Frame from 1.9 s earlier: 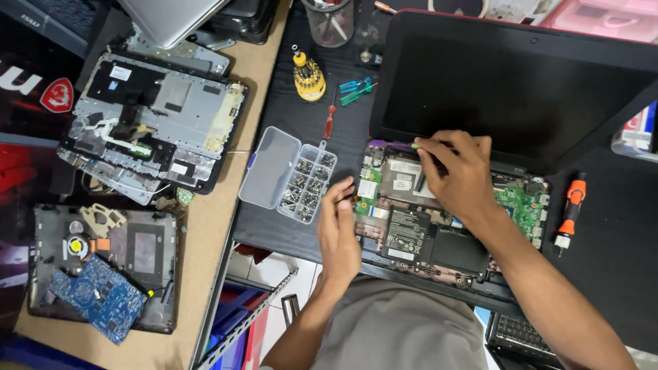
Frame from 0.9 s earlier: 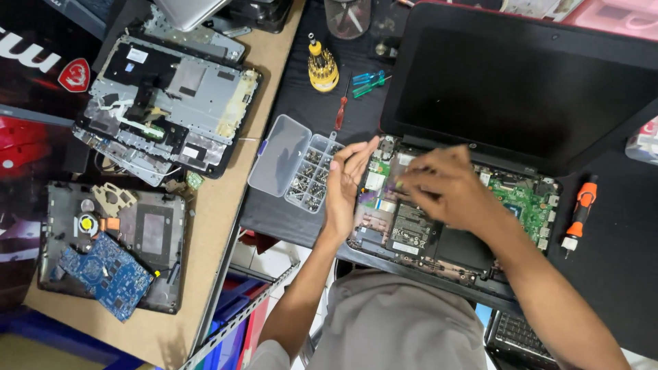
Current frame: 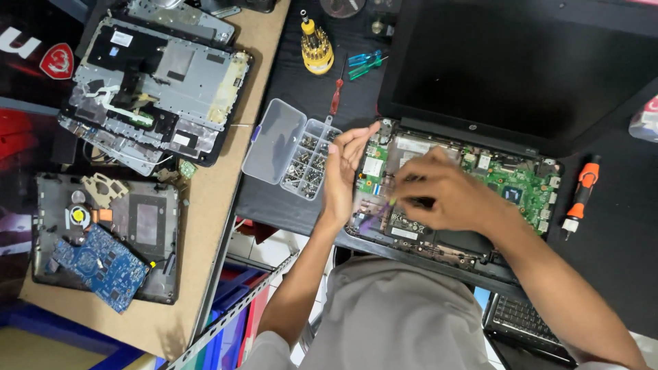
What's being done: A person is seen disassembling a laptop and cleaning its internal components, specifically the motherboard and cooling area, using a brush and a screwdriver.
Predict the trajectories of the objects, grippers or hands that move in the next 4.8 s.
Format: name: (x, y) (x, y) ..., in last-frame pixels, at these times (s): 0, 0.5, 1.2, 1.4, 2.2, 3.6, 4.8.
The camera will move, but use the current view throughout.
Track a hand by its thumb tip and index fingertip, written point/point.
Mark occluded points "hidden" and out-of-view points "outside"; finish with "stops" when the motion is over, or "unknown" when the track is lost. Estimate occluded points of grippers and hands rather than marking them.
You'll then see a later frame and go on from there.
purple toothbrush: (380, 213) (386, 227) (443, 207) (433, 218) (425, 196) (455, 226) (463, 223)
left hand: (329, 145)/(368, 129) (373, 157)/(384, 134) (374, 157)/(388, 134) (376, 157)/(391, 138) (377, 156)/(393, 138) (379, 157)/(392, 138) (431, 221)/(428, 191)
right hand: (398, 206)/(392, 204) (404, 219)/(395, 215) (466, 221)/(465, 211) (452, 224)/(448, 227) (447, 200)/(440, 196) (474, 236)/(472, 229) (482, 229)/(484, 225)

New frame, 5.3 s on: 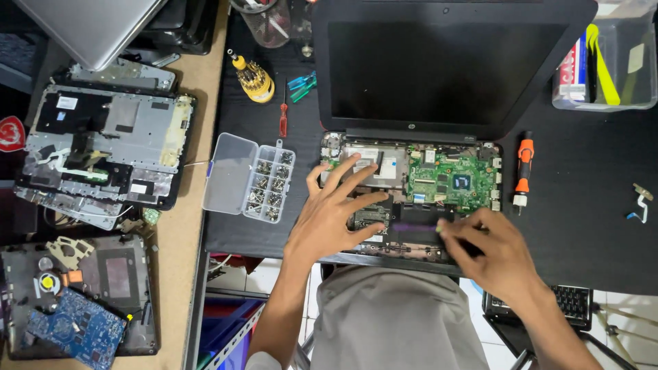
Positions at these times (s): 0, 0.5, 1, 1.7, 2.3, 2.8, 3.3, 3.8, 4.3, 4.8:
purple toothbrush: (426, 228) (424, 223) (417, 236) (407, 240) (393, 209) (388, 190) (425, 200) (406, 222) (388, 235) (398, 208)
left hand: (385, 224)/(385, 200) (390, 244)/(390, 198) (379, 212)/(387, 199) (365, 197)/(380, 178) (344, 213)/(368, 165) (335, 214)/(365, 160) (341, 212)/(368, 162) stops
right hand: (442, 237)/(442, 230) (437, 230)/(447, 234) (436, 238)/(436, 233) (427, 242)/(434, 248) (411, 210)/(423, 218) (408, 191)/(419, 198) (446, 203)/(452, 210) (424, 221)/(427, 231) (406, 233)/(417, 244) (407, 212)/(422, 223)

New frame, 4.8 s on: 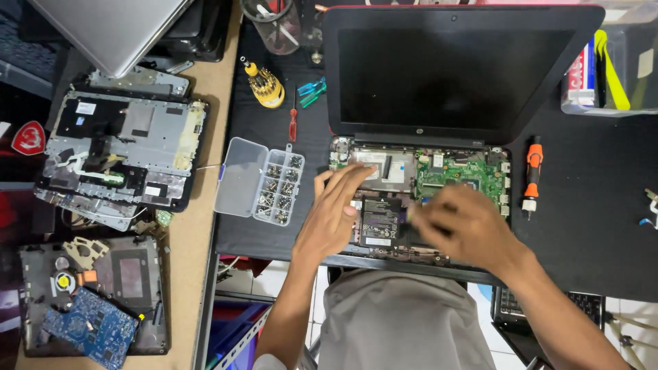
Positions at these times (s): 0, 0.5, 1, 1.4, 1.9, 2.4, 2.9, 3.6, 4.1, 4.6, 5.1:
purple toothbrush: (403, 213) (411, 196) (429, 195) (419, 244) (434, 214) (438, 203) (452, 219) (478, 249) (461, 245) (447, 233) (433, 235)
left hand: (350, 215)/(375, 170) (350, 216)/(376, 170) (349, 214)/(376, 169) (363, 211)/(382, 182) (395, 230)/(385, 188) (395, 229)/(388, 194) stops
right hand: (412, 217)/(427, 228) (432, 202)/(440, 208) (446, 203)/(454, 210) (437, 243)/(434, 239) (452, 219)/(456, 217) (453, 207)/(456, 199) (465, 228)/(474, 233) (498, 256)/(499, 246) (482, 250)/(481, 246) (467, 240)/(461, 231) (449, 237)/(457, 240)

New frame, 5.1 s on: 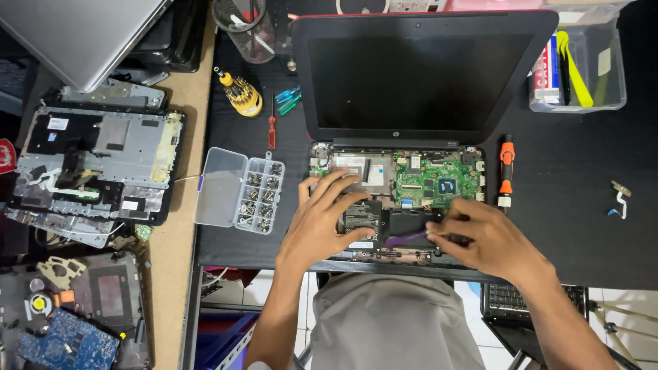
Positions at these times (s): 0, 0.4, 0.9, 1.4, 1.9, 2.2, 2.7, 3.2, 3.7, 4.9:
purple toothbrush: (415, 235) (421, 208) (414, 214) (412, 220) (399, 226) (388, 202) (403, 182) (397, 182) (390, 186) (362, 197)
left hand: (376, 232)/(368, 197) (376, 232)/(370, 196) (375, 234)/(370, 198) (373, 225)/(367, 192) (350, 202)/(361, 192) (336, 197)/(354, 184) (347, 195)/(348, 192) (349, 195)/(348, 195) (353, 198)/(350, 194) (297, 193)/(306, 186)
right hand: (431, 237)/(439, 240) (436, 214)/(440, 209) (431, 219)/(443, 227) (427, 221)/(440, 229) (417, 228)/(414, 226) (405, 209)/(409, 210) (419, 187)/(425, 191) (413, 185)/(419, 190) (406, 192)/(411, 194) (379, 200)/(380, 197)

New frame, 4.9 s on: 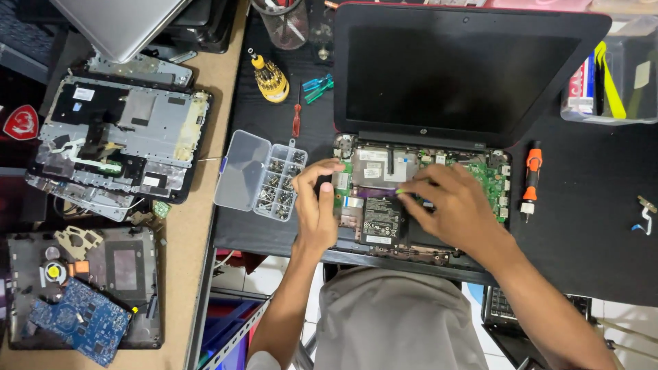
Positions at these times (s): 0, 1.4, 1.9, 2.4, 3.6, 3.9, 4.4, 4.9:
purple toothbrush: (386, 192) (355, 178) (374, 165) (368, 152) (349, 174) (351, 174) (351, 171) (349, 156)
left hand: (325, 182)/(333, 176) (301, 181)/(326, 160) (305, 178)/(330, 158) stops
right hand: (403, 196)/(404, 194) (375, 177)/(373, 171) (390, 164)/(389, 157) (386, 155)/(386, 152) (364, 200)/(366, 202) (372, 210)/(366, 202) (371, 218)/(358, 204) (363, 193)/(352, 179)

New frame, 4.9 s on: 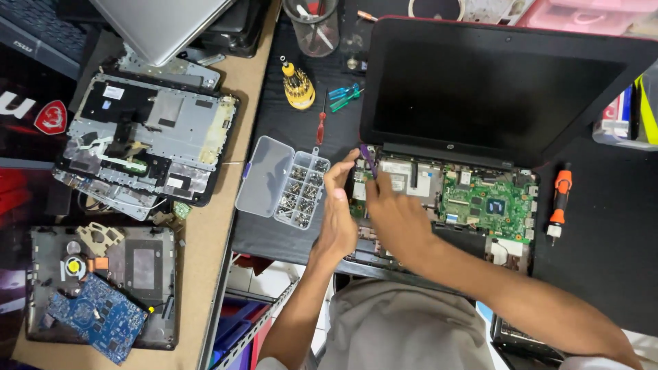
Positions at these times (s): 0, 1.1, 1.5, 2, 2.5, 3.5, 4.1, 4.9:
purple toothbrush: (372, 166) (376, 190) (369, 212) (385, 224) (378, 224) (398, 212) (436, 222) (466, 241)
left hand: (334, 188)/(356, 166) (325, 192)/(348, 167) (325, 194)/(350, 167) (317, 193)/(347, 163) (317, 192)/(348, 163) (322, 194)/(351, 166) (334, 196)/(362, 173) (449, 237)/(456, 205)
right hand: (385, 205)/(374, 190) (401, 234)/(384, 216) (401, 253)/(378, 230) (397, 243)/(401, 246) (405, 226)/(393, 224) (422, 215)/(410, 217) (468, 232)/(450, 222) (501, 254)/(484, 250)

